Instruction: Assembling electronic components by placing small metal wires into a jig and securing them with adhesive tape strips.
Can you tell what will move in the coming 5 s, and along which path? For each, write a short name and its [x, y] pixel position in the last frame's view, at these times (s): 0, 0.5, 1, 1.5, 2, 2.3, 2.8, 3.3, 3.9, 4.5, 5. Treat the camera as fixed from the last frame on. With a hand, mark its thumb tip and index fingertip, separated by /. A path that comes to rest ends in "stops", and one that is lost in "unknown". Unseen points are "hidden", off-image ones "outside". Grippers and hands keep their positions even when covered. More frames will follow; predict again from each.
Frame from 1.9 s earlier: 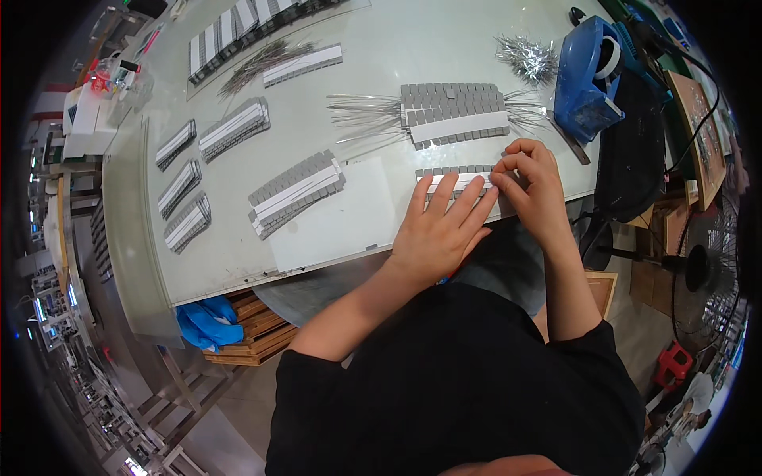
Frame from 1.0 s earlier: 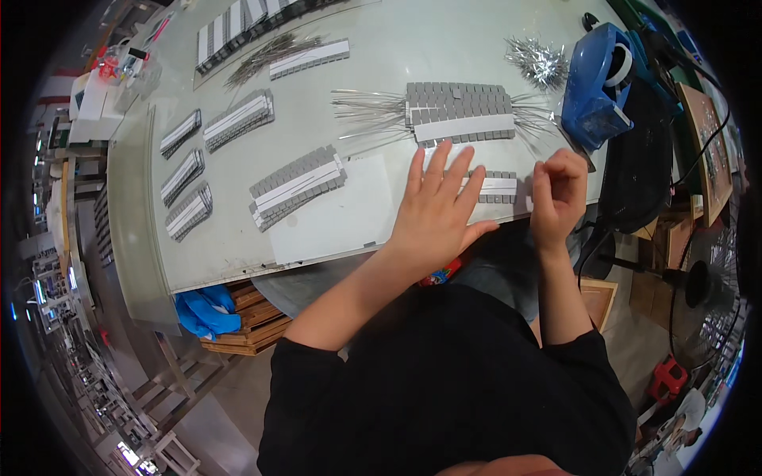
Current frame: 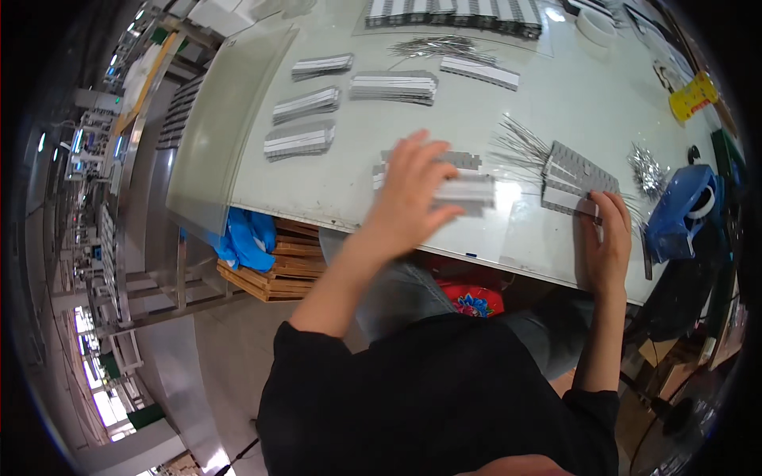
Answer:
grey and white cell strip with wire leads: [450, 192] [430, 178] stops
grey and white cell strip with wire leads: [576, 203] [558, 227] [562, 225] [529, 241] stops
left hand: [457, 214]/[455, 179] [510, 262]/[527, 244] [552, 240]/[560, 207] [521, 252]/[526, 223] [502, 290]/[518, 252] [505, 291]/[518, 250] [507, 291]/[520, 252] [509, 292]/[522, 251] [513, 293]/[528, 254] [513, 285]/[532, 255] [515, 278]/[525, 248]
right hand: [589, 219]/[594, 194] [581, 257]/[589, 240] [575, 276]/[588, 263] [585, 265]/[603, 252] [557, 288]/[584, 263] [541, 284]/[566, 255] [550, 281]/[568, 255] [523, 280]/[545, 248] [522, 279]/[539, 248] unknown

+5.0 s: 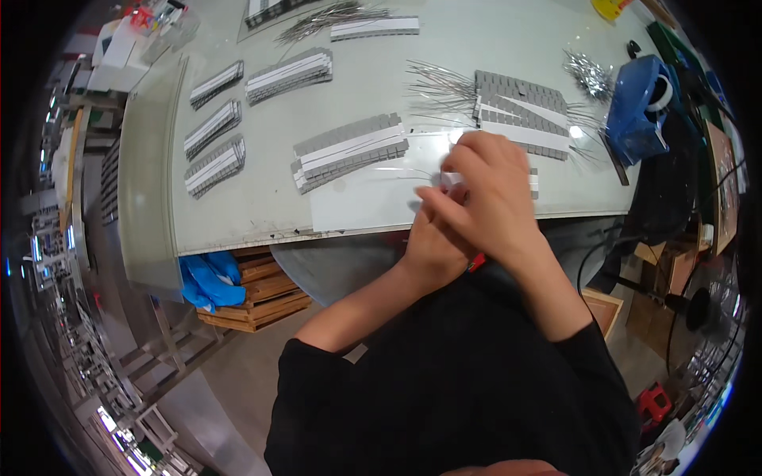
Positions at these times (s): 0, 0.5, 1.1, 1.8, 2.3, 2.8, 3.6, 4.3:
grey and white cell strip with wire leads: [488, 183] [489, 183] [488, 184] [494, 186] [502, 186] [511, 186] [506, 187] [504, 183]
small piece of adhesive tape: hidden hidden hidden hidden [651, 135] [643, 166] [532, 194] [530, 187]
left hand: [483, 228]/[485, 193] [483, 225]/[491, 201] [478, 233]/[491, 201] [488, 231]/[508, 201] unknown
right hand: [438, 193]/[453, 169] [501, 182]/[512, 182] [513, 184]/[526, 181] [665, 156]/[674, 161] [656, 140]/[668, 149] [644, 167]/[659, 174] [542, 194]/[543, 192] [543, 177]/[551, 169]

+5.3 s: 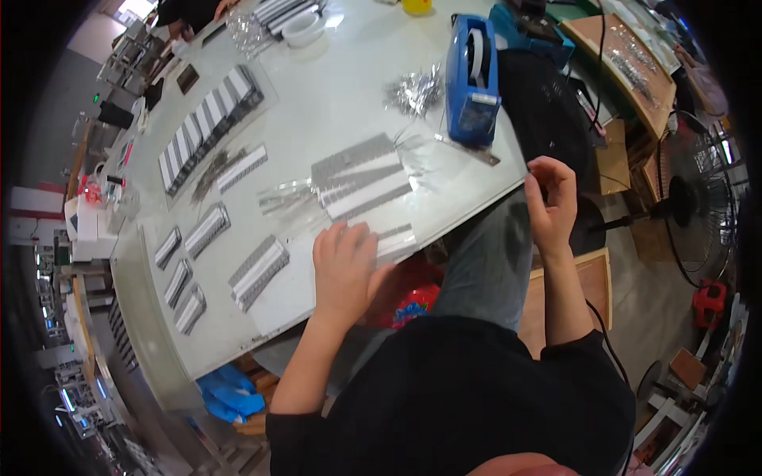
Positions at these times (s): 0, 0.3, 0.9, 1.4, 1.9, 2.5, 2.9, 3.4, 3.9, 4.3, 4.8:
grey and white cell strip with wire leads: [376, 248] [379, 247] [263, 269] stops
grey and white cell strip with wire leads: [369, 198] [369, 198] [367, 197] [372, 194] [375, 224] [359, 242] [369, 236] [369, 236] [373, 240] [375, 240] [386, 228]
left hand: [387, 268]/[374, 238] [394, 264]/[373, 236] [283, 283]/[255, 259] [352, 280]/[341, 263] [315, 276]/[305, 267] [362, 309]/[355, 295] [379, 286]/[364, 258] [386, 284]/[373, 254] [415, 263]/[412, 234] [417, 262]/[415, 234] [426, 255]/[419, 224]
right hand: [526, 180]/[537, 163] [457, 207]/[458, 192] [386, 196]/[363, 169] [396, 192]/[373, 174] [391, 213]/[366, 194] [361, 227]/[340, 218] [440, 240]/[440, 210] [438, 222]/[444, 196] [425, 196]/[435, 192] [438, 207]/[437, 194] [439, 232]/[438, 210]

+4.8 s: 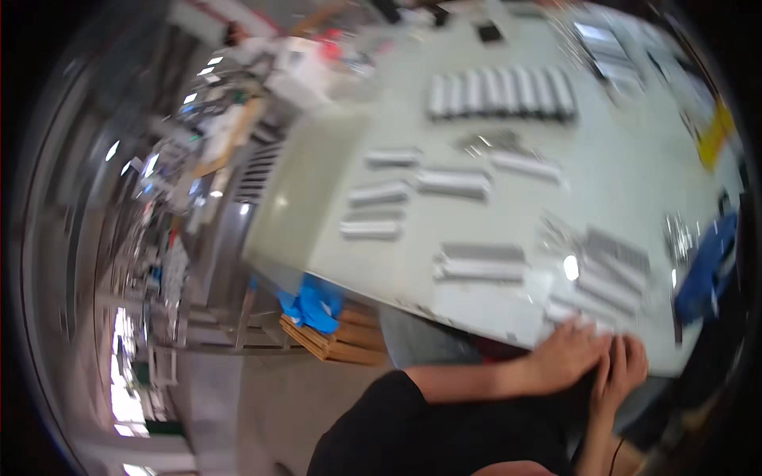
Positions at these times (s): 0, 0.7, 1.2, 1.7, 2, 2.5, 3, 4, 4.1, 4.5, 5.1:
left hand: [586, 364]/[603, 338] [569, 363]/[582, 341] [541, 363]/[564, 340] [546, 360]/[568, 338] [546, 361]/[568, 338] [551, 359]/[572, 337] [560, 356]/[578, 334] [559, 353]/[572, 336] [559, 352]/[573, 336] stops
right hand: [606, 355]/[619, 338] [596, 353]/[616, 331] [588, 354]/[606, 334] [585, 355]/[607, 328] [588, 355]/[611, 328] [571, 353]/[588, 323] [573, 352]/[589, 322] [590, 314]/[596, 316] [590, 316]/[597, 319] [592, 322]/[598, 325] [592, 325]/[601, 321]

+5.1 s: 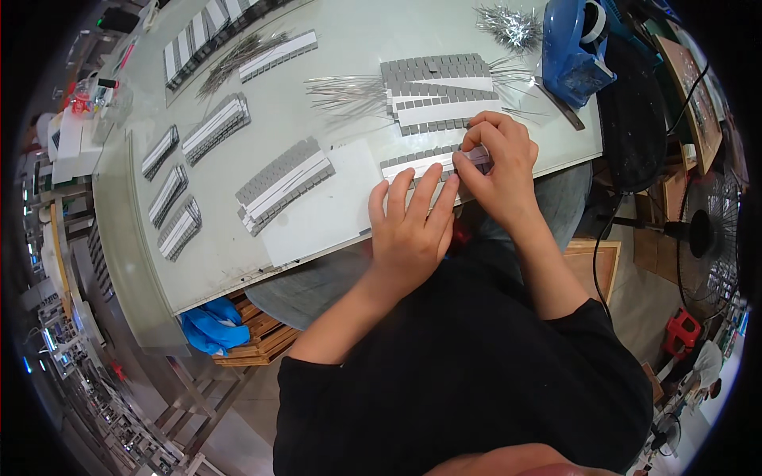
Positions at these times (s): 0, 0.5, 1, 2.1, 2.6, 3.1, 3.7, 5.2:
small piece of adhesive tape: hidden hidden [589, 63] [469, 169] [473, 156] [463, 162] [462, 157] hidden
right hand: [461, 159]/[468, 150] [472, 157]/[482, 147] [596, 58]/[605, 51] [475, 165]/[479, 141] [486, 151]/[484, 131] [482, 153]/[475, 139] [476, 175]/[469, 147] unknown

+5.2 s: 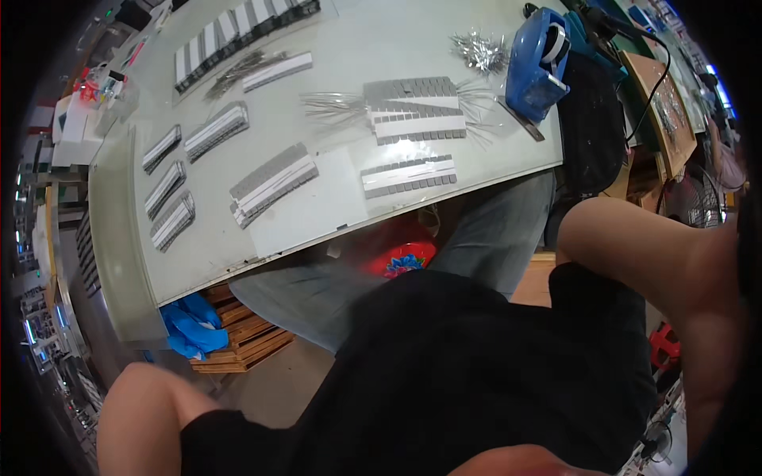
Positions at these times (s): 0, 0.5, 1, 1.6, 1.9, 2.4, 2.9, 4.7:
grey and white cell strip with wire leads: [408, 176] [408, 176] [408, 176] [408, 176] [408, 176] [408, 176] [398, 204] [306, 195]
right hand: [723, 255]/[723, 226] [680, 337]/[696, 332] unknown

